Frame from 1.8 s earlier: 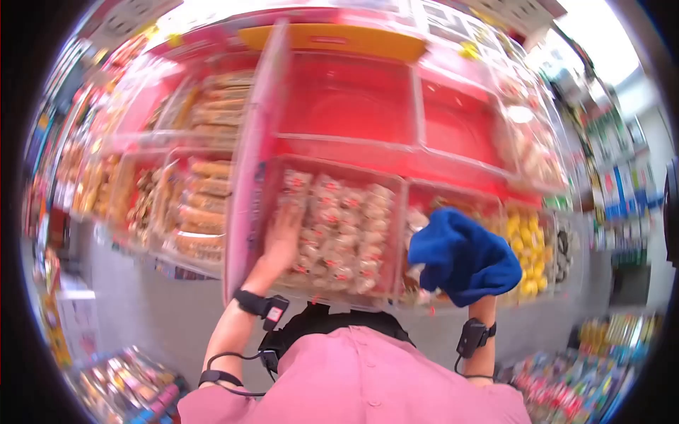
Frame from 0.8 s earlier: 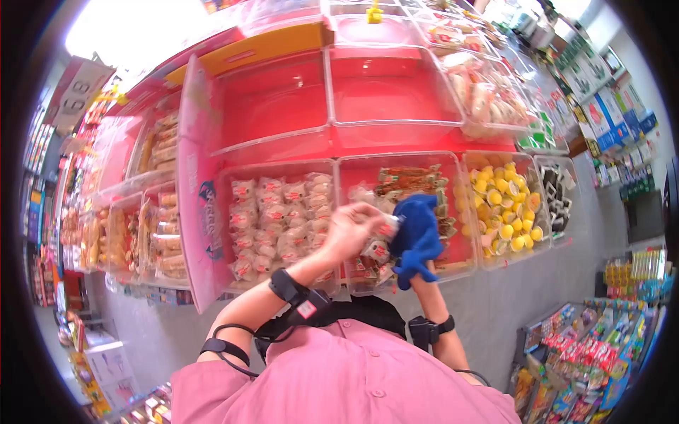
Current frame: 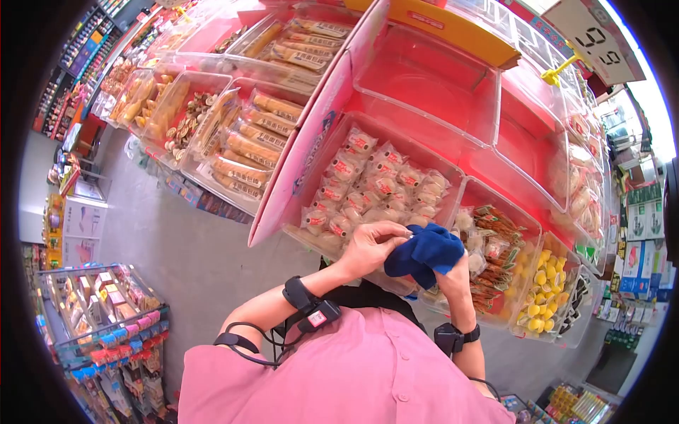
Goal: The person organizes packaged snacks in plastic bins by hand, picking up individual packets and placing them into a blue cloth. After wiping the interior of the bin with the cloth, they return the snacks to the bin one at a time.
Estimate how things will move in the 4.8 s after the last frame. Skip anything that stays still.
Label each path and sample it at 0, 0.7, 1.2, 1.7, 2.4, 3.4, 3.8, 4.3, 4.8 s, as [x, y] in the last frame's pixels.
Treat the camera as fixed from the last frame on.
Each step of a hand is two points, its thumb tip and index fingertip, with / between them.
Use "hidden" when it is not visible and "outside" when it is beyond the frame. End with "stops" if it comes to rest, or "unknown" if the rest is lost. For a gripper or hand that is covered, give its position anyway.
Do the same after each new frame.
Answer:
blue cloth: [426, 252] [398, 235] [344, 208] [361, 211] [457, 267] [473, 292] [454, 282] [450, 288] [462, 295]
white snack packet in clear wrapper: [440, 239] [381, 214] [353, 204] [329, 195] [357, 199] hidden hidden hidden hidden
left hand: [404, 240]/[409, 235] [316, 220]/[324, 213] [309, 224]/[310, 215] [310, 218]/[323, 194] [351, 205]/[351, 188] [364, 220]/[379, 192] [460, 269]/[458, 264] [470, 266]/[471, 269] [497, 333]/[499, 334]
right hand: [424, 253]/[420, 249] [400, 232]/[403, 215] [338, 203]/[341, 194] [363, 187]/[361, 189] [499, 261]/[474, 243] [499, 275]/[488, 261] [480, 275]/[478, 264] [481, 283]/[475, 273] [479, 321]/[481, 310]

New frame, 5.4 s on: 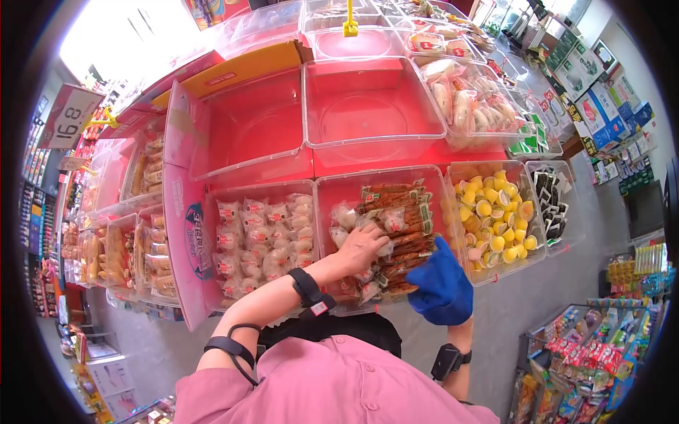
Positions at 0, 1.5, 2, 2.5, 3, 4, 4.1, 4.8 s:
blue cloth: [441, 286] [299, 374] [398, 267] [368, 287] stops
white snack packet in clear wrapper: [383, 246] [278, 376] [280, 374] [295, 353] [312, 287] [269, 220] [260, 222] hidden
left hand: [371, 257]/[388, 239] [284, 381]/[287, 374] [274, 376]/[282, 371] [292, 355]/[296, 347] [235, 306]/[214, 312] [219, 300]/[207, 304] stops
right hand: [442, 301]/[451, 286] [279, 378]/[279, 369] [379, 279]/[385, 263] [299, 361]/[294, 346] [309, 288]/[318, 277] [270, 226]/[268, 212] [263, 229]/[259, 213] [241, 248]/[229, 244]

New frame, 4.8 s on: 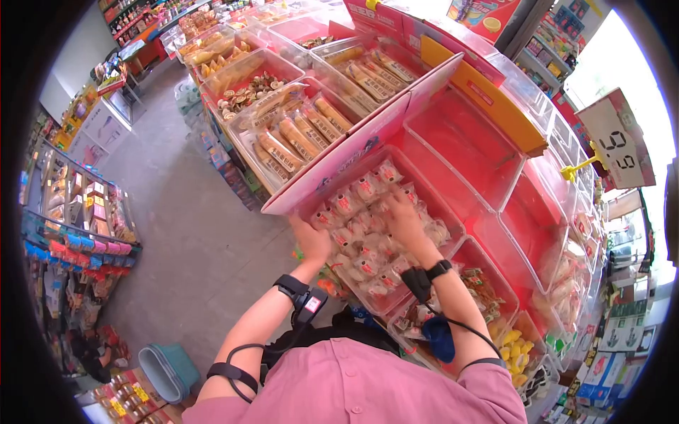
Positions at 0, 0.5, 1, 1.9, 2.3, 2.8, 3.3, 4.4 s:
right hand: [384, 213]/[380, 201] [400, 218]/[397, 208] [413, 233]/[417, 217] [417, 231]/[419, 220] [395, 249]/[400, 239] [370, 275]/[362, 244] [361, 275]/[379, 248] [362, 273]/[368, 250]

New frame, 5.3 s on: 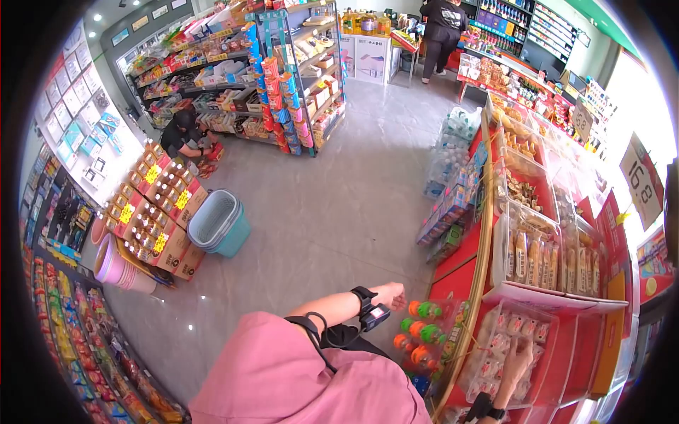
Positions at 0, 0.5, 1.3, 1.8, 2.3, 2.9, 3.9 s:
left hand: [404, 294]/[405, 298] [442, 275]/[446, 277] [438, 289]/[444, 292] [433, 307]/[435, 310] [418, 319]/[418, 322] [431, 387]/[432, 385] outside
right hand: [509, 343]/[516, 342] [384, 333]/[388, 304] [384, 335]/[386, 326] [409, 329]/[415, 323] [459, 390]/[463, 383] outside outside

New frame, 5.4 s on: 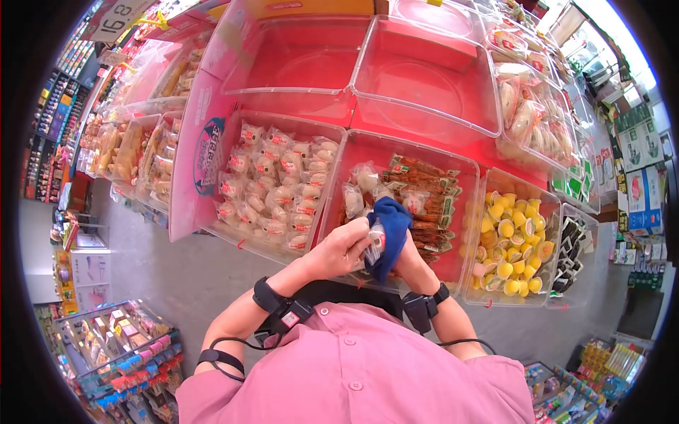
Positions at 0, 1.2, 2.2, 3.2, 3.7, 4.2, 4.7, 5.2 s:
blue cloth: [390, 233] [382, 222] [403, 227] [424, 237] [431, 238] [444, 238] [454, 252] [424, 229]
white snack packet in clear wrapper: [375, 241] [236, 217] hidden hidden hidden hidden hidden hidden
white snack packet in clear wrapper: [414, 204] [414, 204] [414, 204] [414, 204] [414, 204] [414, 204] [418, 201] [404, 216]
left hand: [368, 239]/[364, 239] [227, 222]/[237, 209] [257, 221]/[261, 209] [278, 231]/[290, 197] [285, 193]/[284, 178] [295, 171]/[298, 158] [412, 205]/[413, 193] [411, 229]/[413, 230]
right hand: [375, 224]/[373, 222] [368, 215]/[364, 203] [409, 204]/[399, 181] [414, 232]/[409, 218] [434, 239]/[434, 223] [441, 238]/[445, 221] [453, 248]/[458, 230] [407, 219]/[415, 205]

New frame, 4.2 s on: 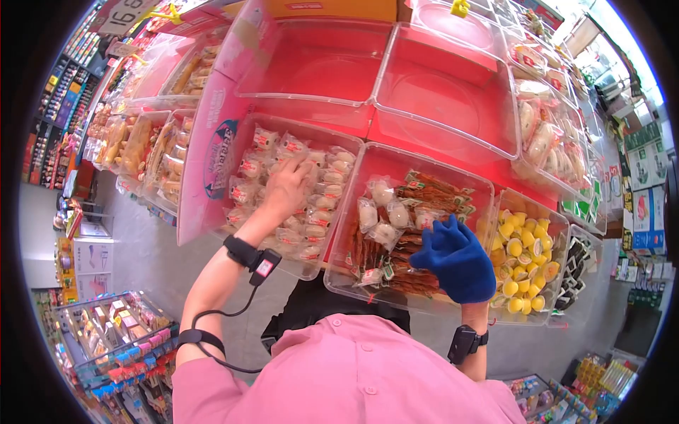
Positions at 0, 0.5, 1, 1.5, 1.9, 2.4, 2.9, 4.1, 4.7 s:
blue cloth: [456, 260] [466, 274] [439, 251] [399, 238] [402, 241] [435, 255] [437, 254] [424, 245] [374, 309]
white snack packet in clear wrapper: [428, 219] [433, 220] [420, 237] [380, 219] [345, 188] [319, 140] [320, 141] [314, 144] [314, 144]
white snack packet in clear wrapper: hidden hidden hidden hidden hidden hidden hidden [372, 214] [359, 310]
left hand: [310, 183]/[315, 170] [427, 223]/[429, 211] [426, 251]/[428, 252] [378, 230]/[372, 227] [341, 193]/[339, 181] [310, 142]/[313, 129] [315, 147]/[311, 132] [397, 265]/[399, 242] [370, 338]/[380, 302]
right hand: [454, 260]/[458, 242] [465, 270]/[471, 252] [423, 240]/[431, 227] [379, 235]/[387, 220] [395, 241]/[396, 231] [449, 227]/[434, 227] [457, 230]/[438, 225] [406, 244]/[411, 222] [376, 286]/[363, 279]

